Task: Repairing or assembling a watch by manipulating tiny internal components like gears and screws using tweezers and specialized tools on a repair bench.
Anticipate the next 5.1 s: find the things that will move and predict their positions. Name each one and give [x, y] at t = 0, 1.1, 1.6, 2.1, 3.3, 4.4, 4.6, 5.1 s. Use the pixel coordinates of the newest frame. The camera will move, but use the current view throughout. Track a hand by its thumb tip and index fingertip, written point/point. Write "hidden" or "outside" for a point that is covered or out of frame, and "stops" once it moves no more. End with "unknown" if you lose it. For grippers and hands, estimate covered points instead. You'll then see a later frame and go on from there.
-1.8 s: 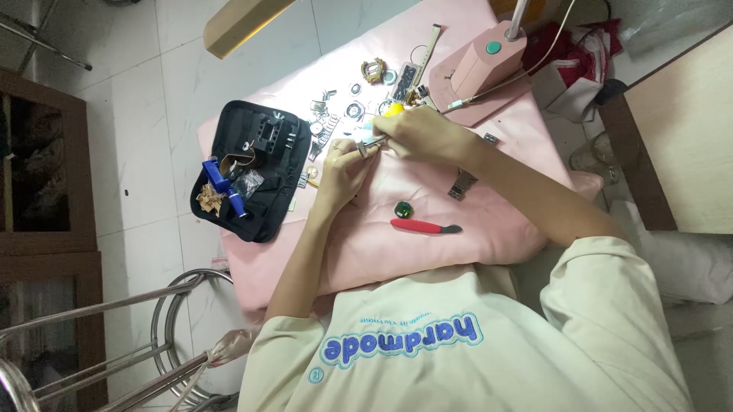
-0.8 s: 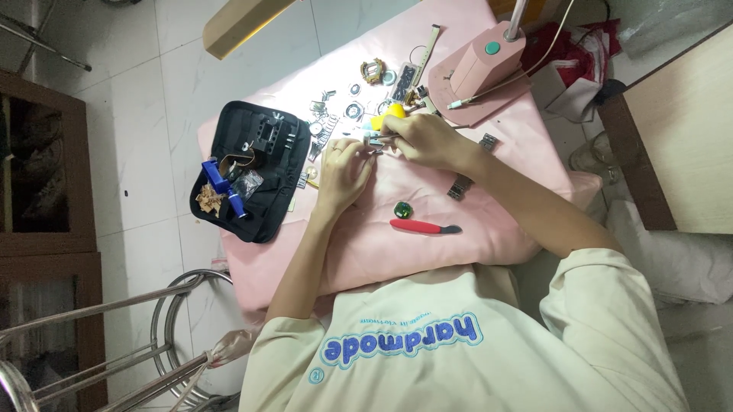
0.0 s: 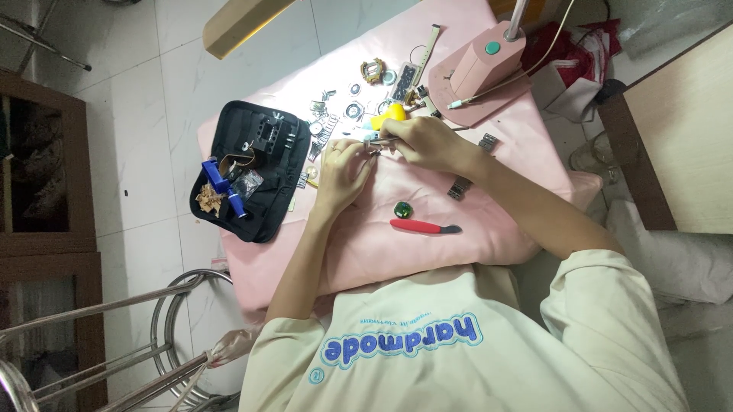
metal tweezers: [396, 138] [402, 135] [402, 132] [401, 123] [401, 122] [400, 124] [406, 130] [414, 132]
right hand: [393, 144]/[386, 138] [400, 140]/[388, 139] [398, 133]/[394, 138] [390, 126]/[391, 134] [392, 125]/[388, 130] [391, 126]/[392, 130] [395, 138]/[389, 137] [394, 140]/[386, 138]

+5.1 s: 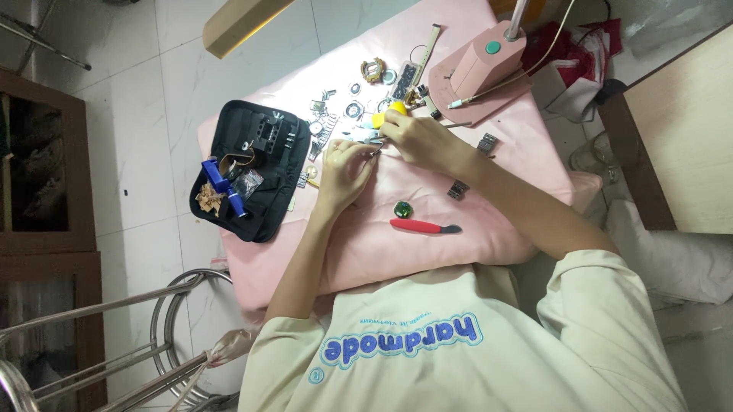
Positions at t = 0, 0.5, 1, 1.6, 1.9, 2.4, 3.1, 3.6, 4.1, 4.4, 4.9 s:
metal tweezers: [415, 132] [418, 130] [419, 132] [418, 136] [420, 136] [412, 132] [400, 126] [416, 133] stops
small round watch movement: [372, 152] [368, 148] [370, 154] [370, 164] [372, 158] [362, 156] [354, 158] [367, 150] [364, 153] [365, 147] [369, 149]

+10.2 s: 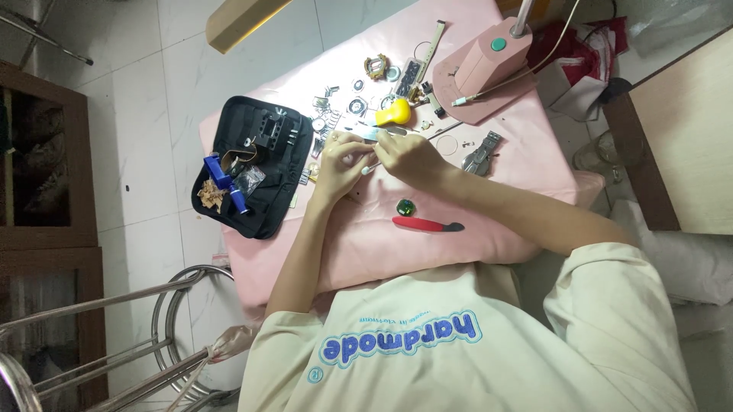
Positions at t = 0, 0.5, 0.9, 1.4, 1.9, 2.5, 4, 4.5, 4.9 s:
metal tweezers: [412, 145] [415, 135] [429, 122] [422, 125] [418, 133] stops
small round watch movement: [365, 171] [364, 157] [378, 138] [372, 133] [368, 146] [371, 137] [372, 141] [370, 154] [370, 155]
left hand: [373, 153]/[373, 150] [373, 154]/[376, 149] [376, 151]/[377, 148] [361, 143]/[356, 128] [371, 148]/[361, 127] [369, 146]/[362, 129] [376, 153]/[367, 142] [373, 154]/[372, 145] [379, 155]/[377, 142]
right hand: [390, 148]/[386, 154] [394, 147]/[385, 139] [403, 129]/[397, 125] [390, 127]/[387, 124] [381, 142]/[380, 139] [384, 135]/[385, 132] [387, 136]/[384, 135] stops

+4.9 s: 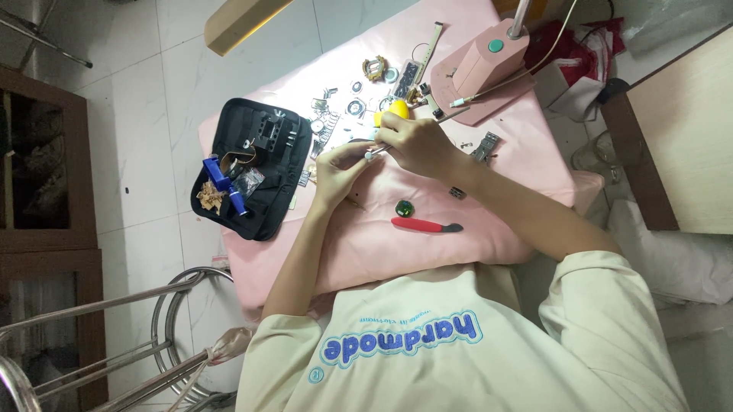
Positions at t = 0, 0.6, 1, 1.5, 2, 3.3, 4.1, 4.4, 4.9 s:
left hand: [378, 156]/[376, 143] [371, 158]/[374, 149] [368, 160]/[371, 152] [371, 159]/[374, 152] [368, 161]/[374, 153] [366, 163]/[371, 155] stops

